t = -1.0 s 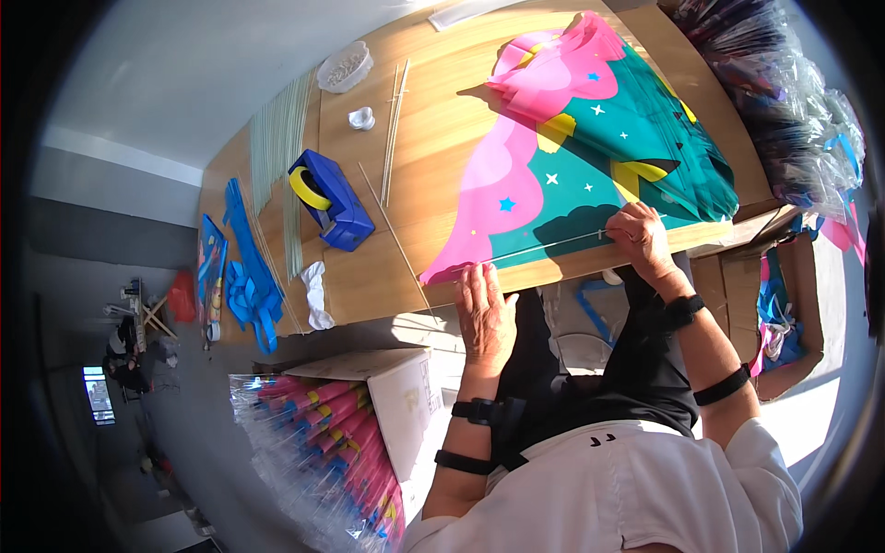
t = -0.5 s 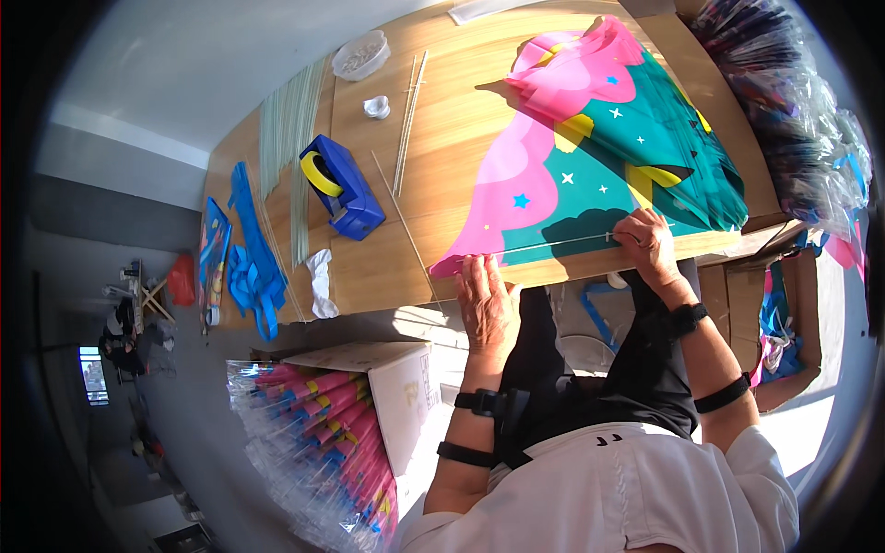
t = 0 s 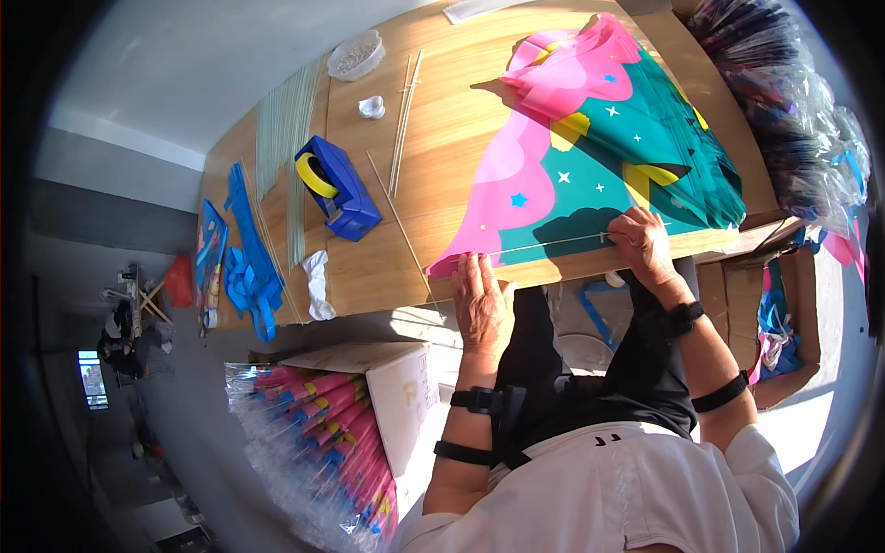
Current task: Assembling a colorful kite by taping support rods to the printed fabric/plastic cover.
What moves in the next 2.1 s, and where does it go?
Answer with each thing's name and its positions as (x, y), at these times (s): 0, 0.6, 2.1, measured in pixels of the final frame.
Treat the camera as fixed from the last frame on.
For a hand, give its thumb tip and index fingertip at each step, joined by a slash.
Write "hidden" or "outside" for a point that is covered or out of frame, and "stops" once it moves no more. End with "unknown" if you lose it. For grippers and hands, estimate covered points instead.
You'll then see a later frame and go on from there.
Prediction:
right hand: (614, 237)/(615, 232) (589, 233)/(591, 228) (577, 240)/(581, 240)

